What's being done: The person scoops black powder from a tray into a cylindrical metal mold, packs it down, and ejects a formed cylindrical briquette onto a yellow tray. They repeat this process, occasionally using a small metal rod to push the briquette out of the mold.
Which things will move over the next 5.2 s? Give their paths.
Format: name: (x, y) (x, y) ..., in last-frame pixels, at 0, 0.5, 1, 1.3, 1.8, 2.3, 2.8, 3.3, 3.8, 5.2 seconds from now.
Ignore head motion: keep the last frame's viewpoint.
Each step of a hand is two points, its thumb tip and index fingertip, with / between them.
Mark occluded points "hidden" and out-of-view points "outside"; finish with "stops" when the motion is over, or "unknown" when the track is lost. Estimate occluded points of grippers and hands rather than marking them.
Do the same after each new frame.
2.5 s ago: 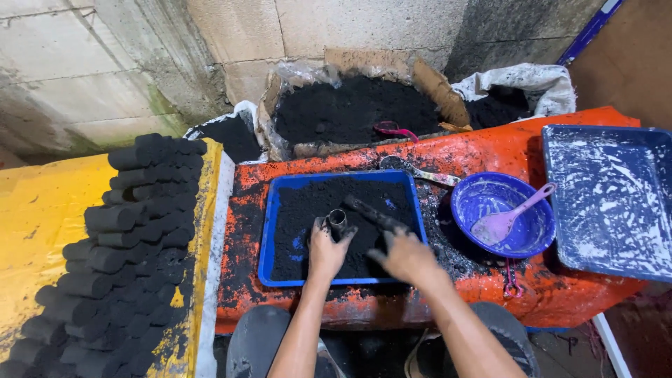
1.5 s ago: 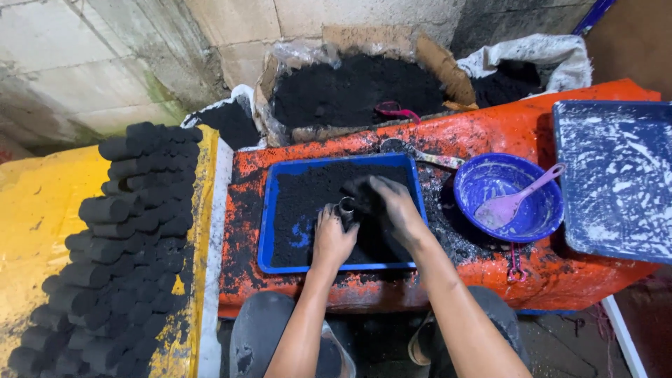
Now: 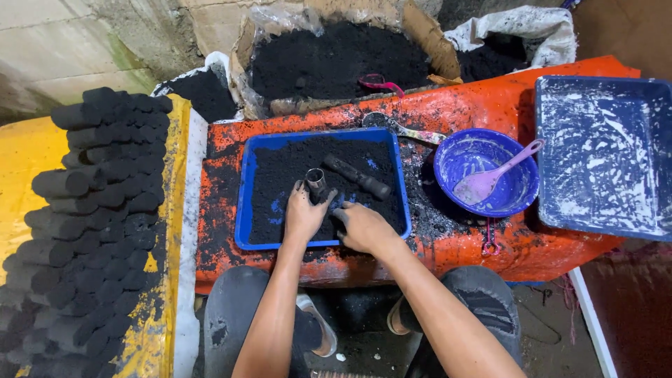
left hand: (334, 191)/(320, 183) (334, 191)/(321, 185) (332, 189)/(321, 187) (333, 193)/(318, 184) (327, 196)/(317, 180) (331, 197)/(321, 183) (331, 193)/(316, 186) (329, 192)/(316, 187) (332, 192)/(317, 185) (331, 205)/(323, 191)
right hand: (339, 233)/(336, 216) (334, 232)/(333, 225) (337, 230)/(342, 228) (354, 167)/(347, 171) (340, 130)/(341, 133) (329, 142)/(329, 136) (338, 224)/(342, 206) (309, 238)/(312, 231) (346, 183)/(348, 184) (308, 193)/(322, 199)

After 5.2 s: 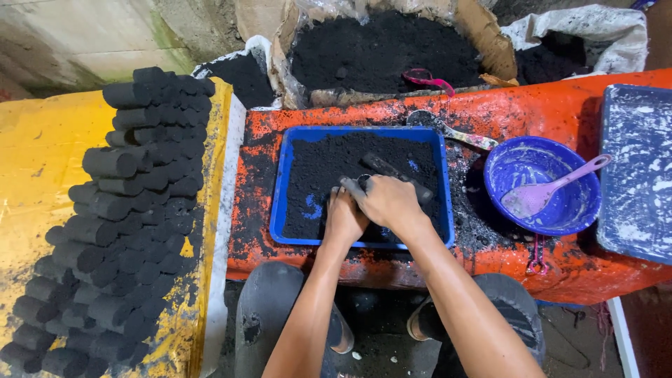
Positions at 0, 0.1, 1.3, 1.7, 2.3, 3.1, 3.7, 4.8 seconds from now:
right hand: (355, 193)/(367, 200) (356, 192)/(363, 196) (399, 193)/(400, 193) (391, 139)/(380, 140) (369, 203)/(368, 196) (386, 196)/(370, 181) (374, 200)/(374, 185) (376, 207)/(369, 192)

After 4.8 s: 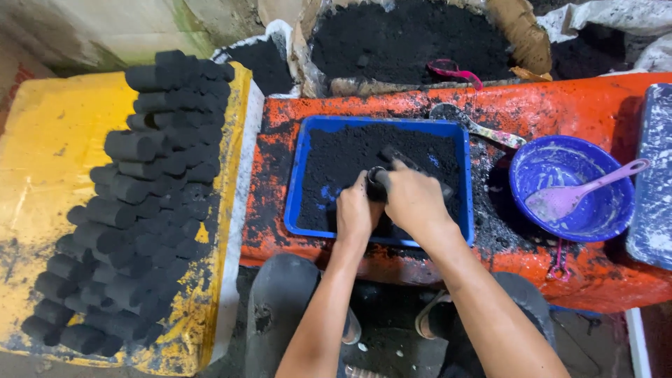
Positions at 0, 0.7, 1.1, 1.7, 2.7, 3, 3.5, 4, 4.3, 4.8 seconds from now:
cylindrical metal mold tube: (376, 184) (387, 183) (386, 185) (390, 184) (395, 187) stops
left hand: (377, 195)/(370, 178) (386, 193)/(379, 173) (392, 204)/(388, 178) (386, 197)/(383, 177) (402, 204)/(399, 184) (401, 205)/(398, 186) (401, 202)/(393, 179) stops
right hand: (394, 202)/(387, 187) (391, 204)/(399, 187) (401, 199)/(400, 189) (401, 205)/(401, 193) (414, 204)/(410, 190) (411, 200)/(409, 187) (437, 174)/(442, 167) (436, 179)/(453, 163) (430, 197)/(431, 174) (408, 234)/(412, 230)

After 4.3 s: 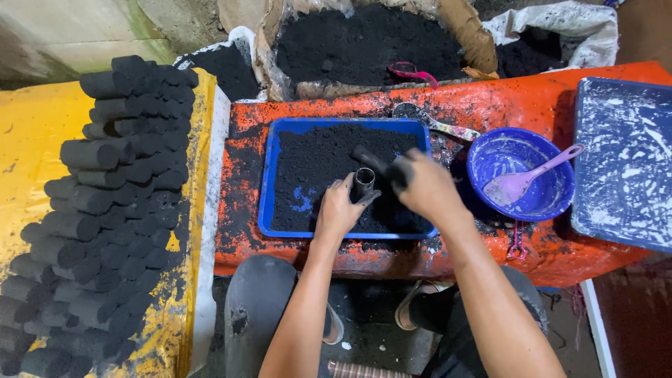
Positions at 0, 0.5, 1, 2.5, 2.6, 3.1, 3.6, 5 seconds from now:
black plunger rod: (382, 168) (382, 168) (382, 168) (382, 168) (382, 168) (413, 148) (372, 170) (353, 171)
left hand: (374, 199)/(359, 180) (371, 201)/(360, 178) (373, 201)/(360, 177) (377, 199)/(360, 176) (374, 202)/(359, 177) (370, 202)/(357, 178) (364, 207)/(355, 181) (359, 207)/(354, 181)
right hand: (396, 191)/(397, 169) (379, 228)/(382, 224) (389, 164)/(386, 153) (394, 171)/(401, 153) (401, 186)/(408, 161) (428, 143)/(435, 137) (378, 163)/(390, 152) (359, 175)/(362, 158)

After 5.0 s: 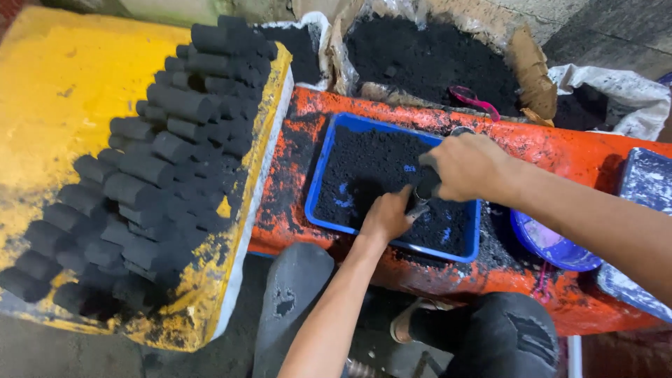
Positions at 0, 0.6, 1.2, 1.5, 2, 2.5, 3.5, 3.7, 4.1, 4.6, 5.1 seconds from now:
cylindrical metal mold tube: (417, 198) (417, 199) (419, 204) (432, 203) (412, 214) (400, 214) stops
black plunger rod: (427, 178) (427, 180) (444, 184) (494, 224) (440, 270) (423, 273) (421, 268) (421, 267) (420, 266) (421, 263) (421, 260)
left hand: (413, 214)/(411, 188) (412, 215)/(410, 189) (422, 213)/(416, 194) (411, 196)/(402, 181) (409, 188)/(408, 186) (412, 192)/(414, 192) (415, 196)/(414, 198) stops
right hand: (436, 184)/(439, 169) (435, 185)/(436, 171) (452, 186)/(457, 169) (499, 230)/(510, 225) (432, 292)/(449, 275) (412, 289)/(422, 290) (409, 283)/(415, 287) (409, 282)/(416, 286) (409, 279)/(415, 284) (409, 275)/(415, 280) (408, 272)/(415, 278)

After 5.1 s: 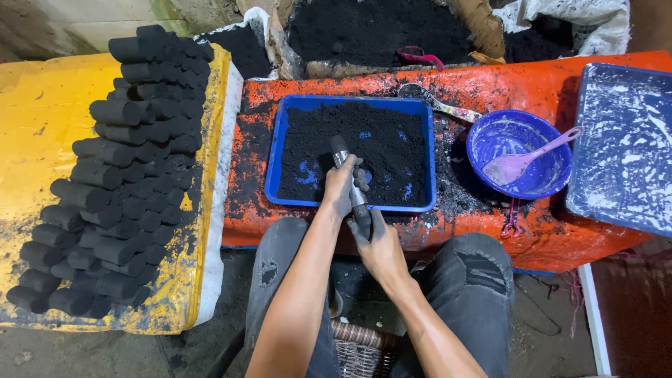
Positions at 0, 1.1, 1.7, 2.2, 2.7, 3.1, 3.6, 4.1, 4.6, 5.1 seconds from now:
cylindrical metal mold tube: (350, 180) (353, 180) (359, 186) (360, 192) (361, 193) (361, 192) (360, 195) (361, 195) (361, 196) (355, 164)
black plunger rod: (361, 213) (364, 212) (349, 228) (343, 230) (344, 232) (344, 232) (342, 233) (343, 234) (343, 235) (364, 201)
black cylindrical briquette: (338, 145) (340, 138) (371, 138) (381, 150) (383, 149) (382, 149) (382, 149) (383, 149) (390, 142) (406, 129)
left hand: (359, 159)/(362, 163) (363, 158)/(365, 166) (384, 171)/(378, 176) (384, 180)/(378, 185) (387, 182)/(381, 185) (387, 180)/(381, 185) (384, 179)/(379, 186) (386, 177)/(380, 184) (389, 180)/(383, 184) (367, 145)/(352, 145)
right hand: (352, 226)/(361, 231) (354, 220)/(378, 201) (385, 140)/(383, 141) (371, 163)/(371, 163) (375, 161)/(376, 162) (375, 161)/(378, 163) (373, 160)/(377, 162) (375, 159)/(378, 161) (383, 153)/(385, 155) (396, 136)/(399, 138)

